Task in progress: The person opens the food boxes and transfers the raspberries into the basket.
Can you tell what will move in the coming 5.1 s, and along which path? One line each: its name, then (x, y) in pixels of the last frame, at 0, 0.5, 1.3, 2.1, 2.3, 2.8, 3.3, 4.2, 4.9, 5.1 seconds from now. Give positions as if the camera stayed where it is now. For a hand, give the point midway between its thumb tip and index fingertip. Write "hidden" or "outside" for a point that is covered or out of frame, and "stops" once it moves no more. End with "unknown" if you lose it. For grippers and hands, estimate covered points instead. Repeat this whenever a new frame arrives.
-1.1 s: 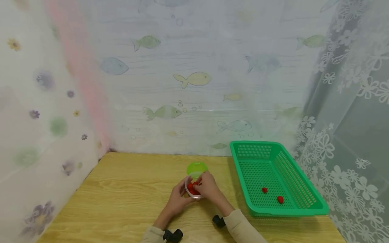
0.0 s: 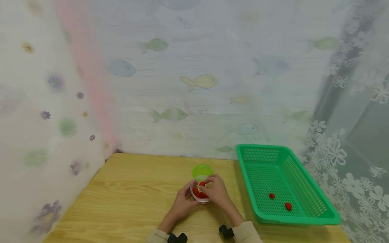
red raspberry: (202, 184) (213, 175) (253, 151) (245, 162) stops
right hand: (199, 186) (212, 176) (255, 154) (262, 154) (257, 153) (223, 178) (205, 187) (198, 184) (198, 194) (199, 194)

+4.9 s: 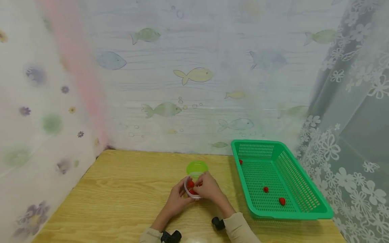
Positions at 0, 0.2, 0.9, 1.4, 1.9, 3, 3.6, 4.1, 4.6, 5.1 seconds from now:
red raspberry: hidden hidden hidden hidden (200, 178) (261, 155) (262, 155) (256, 174) stops
right hand: (192, 190) (193, 190) (195, 192) (195, 191) (198, 180) (259, 156) (260, 155) (258, 154) (219, 169) (203, 184)

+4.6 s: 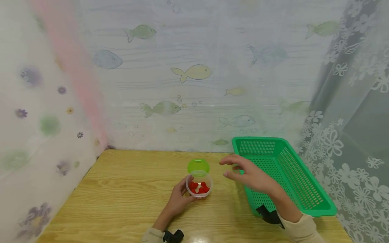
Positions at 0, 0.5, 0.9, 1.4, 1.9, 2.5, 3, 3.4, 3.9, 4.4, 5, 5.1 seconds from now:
right hand: (220, 167) (204, 183) (195, 179) (191, 180) (191, 186) (191, 186) (193, 185) (192, 185) (192, 184) (191, 184) (192, 181) (193, 180)

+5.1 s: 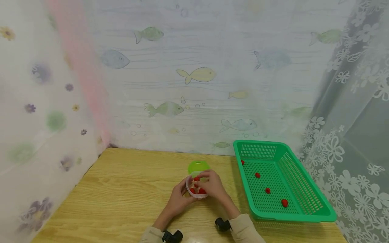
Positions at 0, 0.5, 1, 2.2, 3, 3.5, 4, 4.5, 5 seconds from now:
red raspberry: (197, 179) (202, 175) (205, 175) (259, 161) (263, 159) (251, 162) stops
right hand: (194, 181) (199, 176) (202, 176) (256, 164) (261, 160) (260, 156) (228, 176) (204, 185) (193, 182)

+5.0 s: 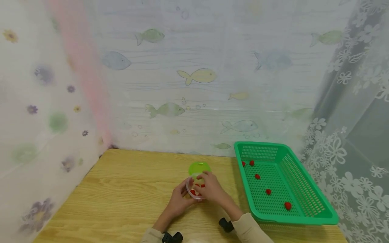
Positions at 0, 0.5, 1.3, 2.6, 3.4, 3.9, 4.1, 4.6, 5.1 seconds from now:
red raspberry: hidden hidden hidden hidden (200, 183) (204, 175) (204, 172) (201, 171) (231, 163)
right hand: (193, 184) (193, 192) (196, 191) (197, 188) (197, 185) (200, 177) (201, 173) (199, 172) (227, 165)

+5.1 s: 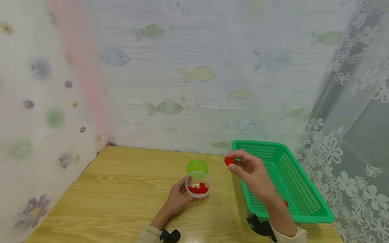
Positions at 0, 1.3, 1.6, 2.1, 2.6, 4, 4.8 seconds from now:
red raspberry: (229, 161) (264, 159) (267, 187) stops
right hand: (225, 162) (264, 152) (267, 148) (235, 165) (198, 185) (193, 192) (191, 188)

